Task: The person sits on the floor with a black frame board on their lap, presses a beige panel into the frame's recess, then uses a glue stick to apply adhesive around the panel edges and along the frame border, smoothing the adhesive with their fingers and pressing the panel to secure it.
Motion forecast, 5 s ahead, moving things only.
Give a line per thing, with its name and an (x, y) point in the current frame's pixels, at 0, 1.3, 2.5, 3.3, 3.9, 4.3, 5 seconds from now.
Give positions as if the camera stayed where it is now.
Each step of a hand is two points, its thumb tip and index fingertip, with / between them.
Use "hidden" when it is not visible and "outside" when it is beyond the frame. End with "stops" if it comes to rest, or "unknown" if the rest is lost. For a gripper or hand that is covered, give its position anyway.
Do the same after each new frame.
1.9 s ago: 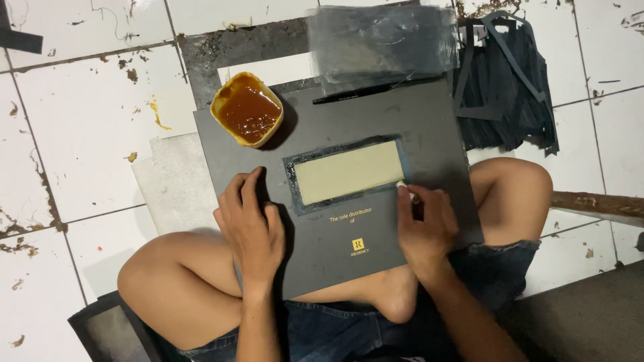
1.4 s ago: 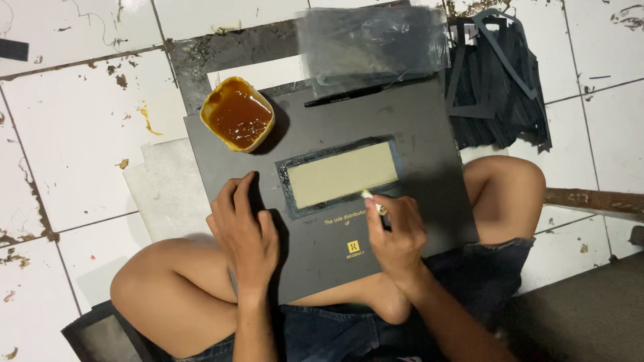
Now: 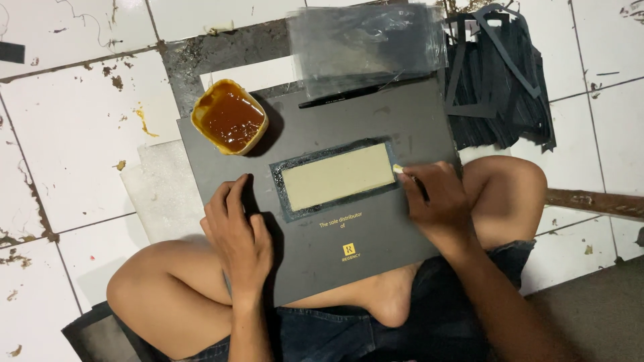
white glue applicator stick: (404, 172) (425, 165) (312, 147) (413, 158) (402, 131) (403, 151) (402, 161)
right hand: (400, 170)/(404, 170) (432, 159)/(430, 159) (322, 137)/(316, 137) (417, 157)/(418, 153) (394, 127)/(399, 127) (397, 148)/(402, 149) (396, 156)/(402, 157)

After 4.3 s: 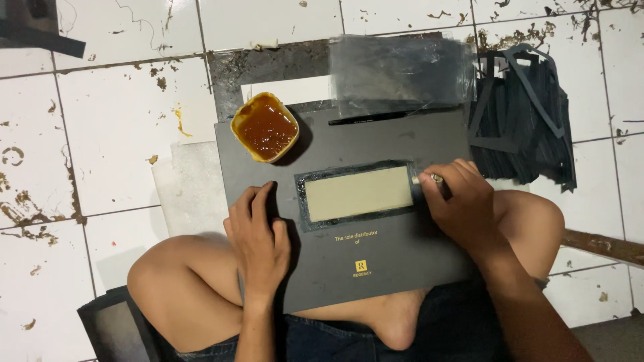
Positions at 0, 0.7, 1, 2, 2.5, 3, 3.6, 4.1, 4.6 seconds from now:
white glue applicator stick: (428, 179) (426, 189) (423, 176) (426, 212) (428, 234) (346, 170) (296, 128) stops
left hand: (277, 223)/(274, 183) (276, 223)/(273, 182) (275, 222)/(272, 182) (271, 223)/(269, 182) (271, 229)/(264, 190) (274, 222)/(265, 193) (261, 228)/(260, 195) (221, 241)/(220, 212) (226, 261)/(237, 238)
right hand: (422, 175)/(426, 177) (420, 183)/(426, 185) (417, 172)/(421, 175) (421, 209)/(426, 211) (430, 240)/(433, 235) (344, 184)/(351, 177) (322, 131)/(319, 125) (352, 112)/(355, 78) (503, 47)/(473, 33)

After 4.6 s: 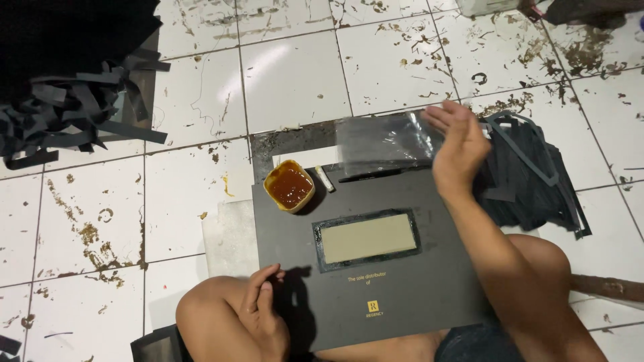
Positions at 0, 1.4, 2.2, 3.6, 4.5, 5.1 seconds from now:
clear plastic sheet: (390, 141) (334, 311) (356, 301) (348, 239) stops
left hand: (269, 287)/(278, 268) (270, 358)/(337, 313) (328, 324)/(334, 313) (335, 267)/(333, 261) (333, 267)/(331, 261) (332, 262)/(329, 257)
right hand: (460, 112)/(443, 104) (411, 338)/(389, 316) (432, 301)/(424, 292) (408, 233)/(408, 219) (411, 233)/(406, 222) (409, 237)/(404, 225)

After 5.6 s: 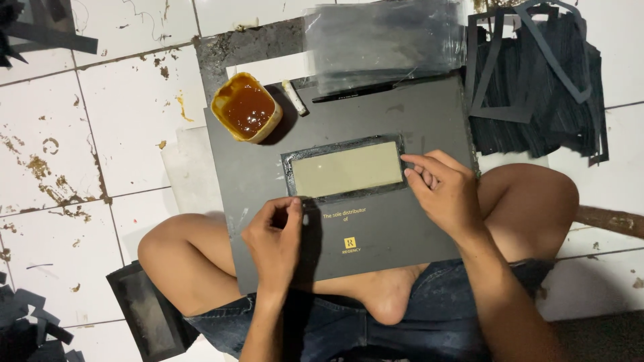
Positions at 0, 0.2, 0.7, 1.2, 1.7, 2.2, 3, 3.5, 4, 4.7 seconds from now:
left hand: (295, 201)/(297, 202) (297, 199)/(296, 206) (292, 198)/(292, 207) (292, 197)/(290, 208) (296, 196)/(291, 208) (293, 196)/(293, 181) (304, 201)/(295, 181) (304, 204)/(294, 183) (302, 204)/(296, 184) (289, 198)/(295, 164)
right hand: (409, 172)/(402, 158) (409, 171)/(403, 157) (408, 172)/(402, 161) (406, 173)/(401, 162) (408, 172)/(403, 162) (407, 171)/(402, 165) (357, 214)/(350, 195) (416, 202)/(406, 182) (392, 213)/(387, 190) (339, 207)/(336, 188)

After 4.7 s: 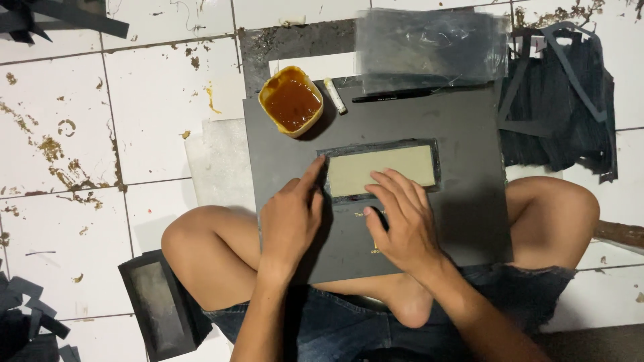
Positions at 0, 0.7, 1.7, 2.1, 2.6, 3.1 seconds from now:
left hand: (315, 193)/(323, 160) (314, 189)/(319, 156) (372, 181)/(379, 155) (409, 165)/(422, 143) (402, 169)/(421, 142) (332, 165)/(342, 152)
right hand: (366, 204)/(366, 185) (374, 187)/(381, 183) (439, 176)/(441, 174) (438, 181)/(440, 184) (441, 220)/(436, 221) (421, 228)/(419, 233)

